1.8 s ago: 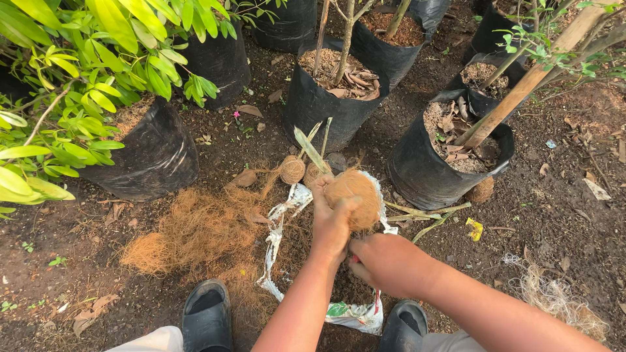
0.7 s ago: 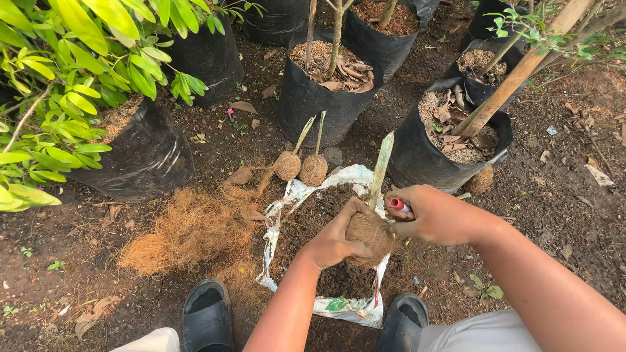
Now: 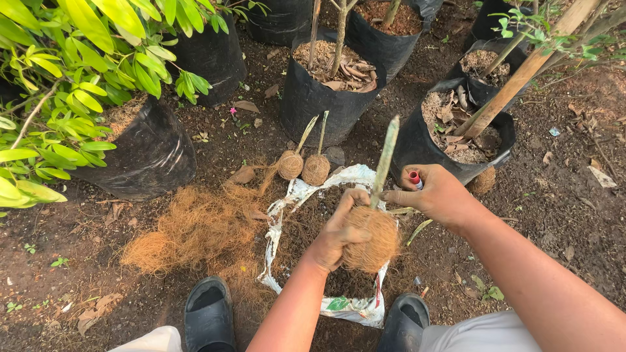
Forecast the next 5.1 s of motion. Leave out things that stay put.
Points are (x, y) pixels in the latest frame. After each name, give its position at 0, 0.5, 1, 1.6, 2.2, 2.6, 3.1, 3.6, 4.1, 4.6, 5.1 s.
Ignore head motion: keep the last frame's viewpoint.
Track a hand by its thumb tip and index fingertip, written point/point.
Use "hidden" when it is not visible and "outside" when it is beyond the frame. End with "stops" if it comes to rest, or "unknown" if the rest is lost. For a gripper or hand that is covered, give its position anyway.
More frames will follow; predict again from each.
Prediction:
coir-wrapped root ball with stem: (370, 239) (338, 207) (330, 207) (346, 213) (358, 236) (365, 241) (344, 222) (328, 214) (341, 199) (345, 207) (361, 222)
red thread spool: (416, 179) (391, 205) (371, 227) (375, 227) (380, 228) (418, 174) (394, 194) (363, 229) (358, 235) (348, 250) (370, 209)
left hand: (364, 236)/(364, 202) (315, 189)/(344, 176) (309, 192)/(331, 181) (339, 199)/(334, 187) (361, 231)/(364, 204) (363, 235)/(376, 206) (325, 195)/(363, 185) (310, 190)/(328, 190) (343, 192)/(319, 190) (337, 190)/(344, 189) (348, 204)/(342, 188)
right hand: (387, 200)/(423, 195) (370, 201)/(368, 208) (365, 235)/(374, 235) (349, 272)/(356, 264) (377, 244)/(372, 237) (390, 197)/(425, 188) (371, 206)/(396, 207) (356, 239)/(366, 235) (350, 246)/(361, 236) (346, 264)/(352, 251) (369, 229)/(379, 221)

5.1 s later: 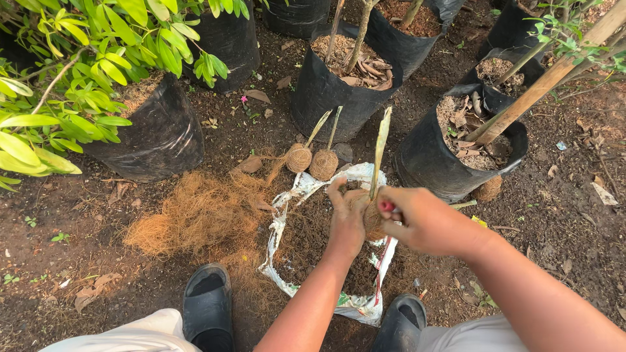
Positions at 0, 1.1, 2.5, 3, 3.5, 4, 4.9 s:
coir-wrapped root ball with stem: (373, 219) (357, 195) (348, 193) (364, 203) (373, 217) (377, 228) (348, 186)
red thread spool: (387, 206) hidden (351, 242) (354, 254) (405, 200) (426, 172) (437, 157)
left hand: (362, 200)/(356, 183) (335, 183)/(354, 170) (359, 194)/(336, 171) (363, 195)/(356, 179) (374, 216)/(375, 195) (363, 229)/(379, 202) (313, 172)/(355, 151)
right hand: (385, 226)/(396, 218) (385, 183)/(386, 196) (349, 253)/(359, 243) (355, 263)/(363, 255) (391, 204)/(399, 209) (409, 176)/(424, 187) (417, 147)/(420, 162)

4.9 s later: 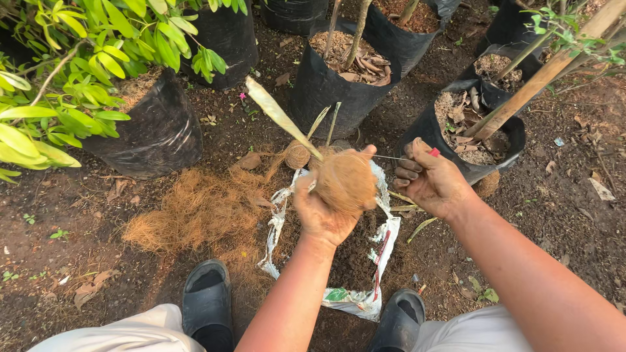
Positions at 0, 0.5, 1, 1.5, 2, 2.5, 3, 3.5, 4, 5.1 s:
coir-wrapped root ball with stem: (345, 182) (319, 171) (334, 172) (371, 193) (395, 221) (397, 233) (372, 213) (341, 193) (347, 182) (369, 208)
red thread spool: (433, 153) (420, 176) (358, 241) (359, 256) (413, 194) hidden hidden hidden (357, 221) (406, 195)
left hand: (311, 168)/(352, 147) (292, 162)/(326, 152) (340, 158)/(331, 147) (369, 182)/(361, 168) (397, 209)/(394, 196) (394, 241)/(405, 204) (361, 214)/(380, 183) (319, 176)/(346, 168) (336, 176)/(336, 165) (379, 222)/(371, 184)
right hand: (414, 143)/(416, 158) (394, 177)/(403, 197) (353, 249)/(362, 244) (358, 265)/(362, 252) (396, 200)/(398, 203) (417, 180)/(426, 197) (412, 169)/(416, 181) (366, 206)/(367, 219) (352, 229)/(359, 222) (395, 201)/(386, 203)

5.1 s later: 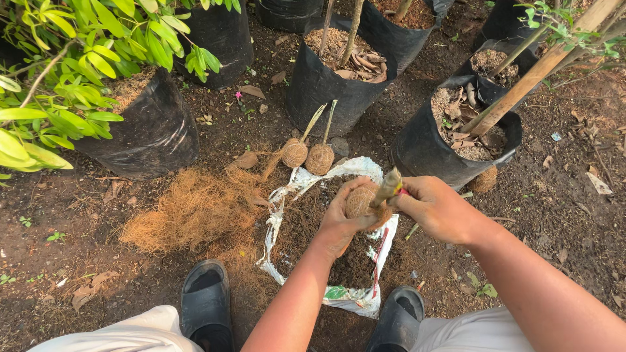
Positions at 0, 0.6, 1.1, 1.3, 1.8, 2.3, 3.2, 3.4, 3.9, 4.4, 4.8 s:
coir-wrapped root ball with stem: (366, 204) (390, 228) (396, 232) (398, 234) (348, 195) (321, 192) (331, 196) (333, 199) (352, 203) (377, 221) (386, 224)
red thread spool: (402, 192) (407, 188) (405, 186) (410, 179) (379, 184) (370, 198) (352, 227) (363, 207) (377, 191) (389, 190) (385, 191)
left hand: (376, 219)/(368, 180) (389, 254)/(392, 196) (398, 262)/(392, 188) (396, 257)/(384, 189) (334, 185)/(355, 170) (304, 177)/(312, 174) (341, 188)/(316, 176) (341, 190)/(331, 178) (363, 224)/(348, 178) (380, 244)/(379, 196) (390, 247)/(376, 187)
right hand: (392, 197)/(383, 199) (394, 206)/(417, 202) (385, 205)/(416, 197) (384, 200)/(421, 189) (378, 188)/(382, 183) (353, 222)/(357, 214) (349, 236)/(357, 231) (351, 218)/(362, 216) (374, 175)/(380, 195) (377, 201)/(390, 196) (381, 213)/(392, 208)

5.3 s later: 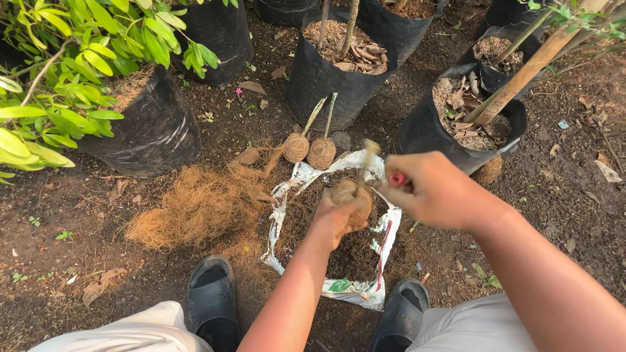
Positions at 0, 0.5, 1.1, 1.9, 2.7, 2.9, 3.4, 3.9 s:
coir-wrapped root ball with stem: (350, 204) (355, 203) (368, 214) (370, 208) (330, 183) (326, 189) (330, 191) (337, 197)
red thread spool: (397, 179) (390, 181) (405, 156) (397, 154) (362, 195) (355, 203) (351, 224) (331, 259)
left hand: (366, 205)/(343, 191) (356, 222)/(355, 188) (358, 186)/(363, 184) (367, 192)/(371, 174) (305, 167)/(331, 163) (299, 173)/(310, 171) (305, 174)/(320, 174) (330, 176)/(332, 183)
right hand: (383, 190)/(400, 186) (380, 191)/(393, 192) (386, 174)/(415, 170) (374, 173)/(404, 167) (358, 182)/(363, 190) (355, 215)/(363, 208) (348, 235)/(355, 233) (334, 268)/(342, 256)

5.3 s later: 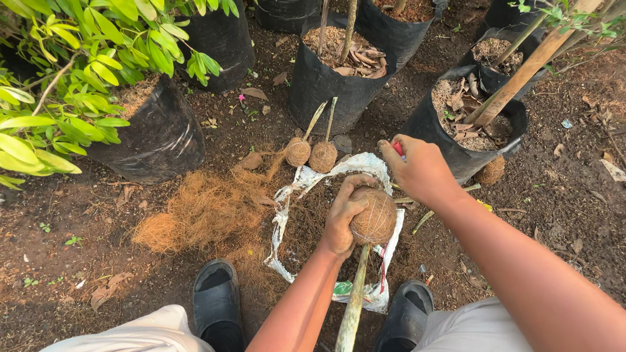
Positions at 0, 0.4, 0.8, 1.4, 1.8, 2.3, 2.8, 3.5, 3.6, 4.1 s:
coir-wrapped root ball with stem: (372, 215) (367, 217) (342, 183) (332, 182) (337, 189) (356, 209) (375, 218) (384, 221) (384, 222) (369, 213)
red thread spool: (398, 149) (384, 164) (369, 188) (346, 224) (339, 244) (364, 266) (377, 197) (387, 168) stops
left hand: (362, 204)/(371, 181) (352, 199)/(374, 182) (299, 179)/(340, 165) (336, 188)/(321, 163) (327, 184)/(335, 164) (346, 181)/(363, 190) (366, 194)/(379, 189) (387, 215)/(380, 188) (387, 219)/(380, 186) (360, 204)/(370, 187)
right hand: (382, 146)/(397, 160) (370, 163)/(379, 179) (373, 166)/(371, 178) (346, 230)/(352, 224) (344, 249)/(349, 240) (376, 283)/(378, 269) (364, 208)/(376, 206) (371, 173)/(384, 178) (373, 167)/(387, 175) (368, 170)/(362, 184)

